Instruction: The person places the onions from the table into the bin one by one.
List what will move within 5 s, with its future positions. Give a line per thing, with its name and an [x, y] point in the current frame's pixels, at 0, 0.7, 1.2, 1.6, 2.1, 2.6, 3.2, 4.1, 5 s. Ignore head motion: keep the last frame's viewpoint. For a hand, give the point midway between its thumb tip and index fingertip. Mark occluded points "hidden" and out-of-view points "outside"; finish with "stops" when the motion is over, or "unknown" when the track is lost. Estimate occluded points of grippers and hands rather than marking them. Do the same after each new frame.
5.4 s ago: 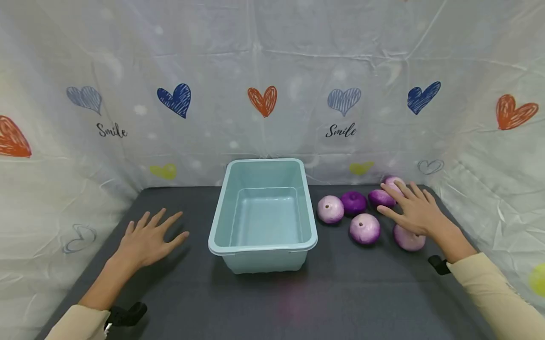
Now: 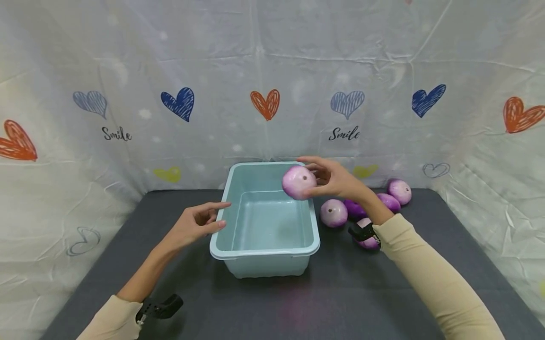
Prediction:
pale purple onion: [299, 182] [249, 245] stops
purple and white onion: [368, 235] [368, 235] [368, 235] [368, 235] [368, 235] [368, 235] [369, 234] [380, 213] [354, 190]
right hand: [284, 177] [330, 175] [363, 181] [379, 191] [373, 209] [356, 226] [351, 229] [363, 209] [339, 186]

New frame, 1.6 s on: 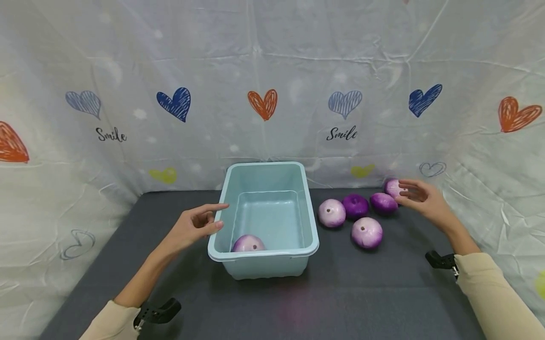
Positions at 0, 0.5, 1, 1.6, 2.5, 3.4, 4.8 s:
purple and white onion: [367, 233] [367, 233] [367, 233] [367, 233] [378, 213] [352, 190] [298, 183]
right hand: [377, 191] [371, 209] [355, 226] [350, 229] [361, 209] [337, 186] [284, 179]

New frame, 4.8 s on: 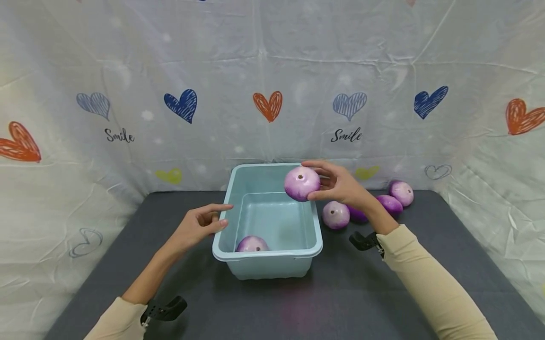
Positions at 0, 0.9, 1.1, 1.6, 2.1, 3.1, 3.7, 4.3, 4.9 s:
purple and white onion: [302, 183] [283, 242] stops
right hand: [288, 180] [337, 179] [348, 181] [373, 188] [378, 199] [369, 201] [370, 200] [380, 196] [370, 193]

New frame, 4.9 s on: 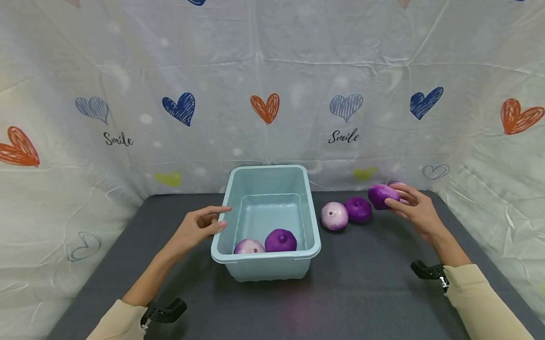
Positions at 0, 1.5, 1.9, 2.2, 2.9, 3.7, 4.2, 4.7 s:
flattened purple onion: [383, 196] [312, 186] [294, 187] [255, 221] stops
right hand: [368, 194] [300, 184] [283, 184] [284, 185] [325, 182] [377, 189] stops

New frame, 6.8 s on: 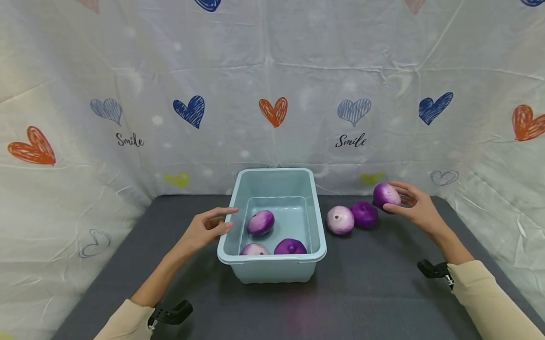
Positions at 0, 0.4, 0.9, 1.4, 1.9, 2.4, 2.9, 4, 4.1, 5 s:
purple and white onion: [387, 196] [367, 195] [340, 188] [316, 181] [299, 177] [291, 224] stops
right hand: [367, 194] [348, 193] [323, 186] [300, 181] [282, 176] [289, 174] [322, 175] [341, 212] [341, 212] [348, 204]

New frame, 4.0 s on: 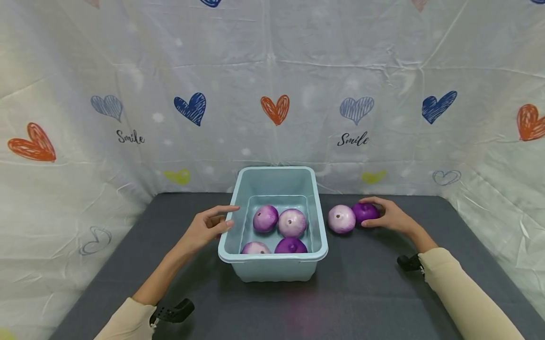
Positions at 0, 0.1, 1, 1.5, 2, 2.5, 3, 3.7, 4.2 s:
dark purple onion: [365, 213] [366, 214] [371, 208] [373, 204] [368, 199] [356, 190] [343, 183] [323, 178] [305, 178]
right hand: [342, 211] [342, 211] [350, 203] [353, 199] [349, 194] [338, 186] [325, 178] [306, 173] [288, 174]

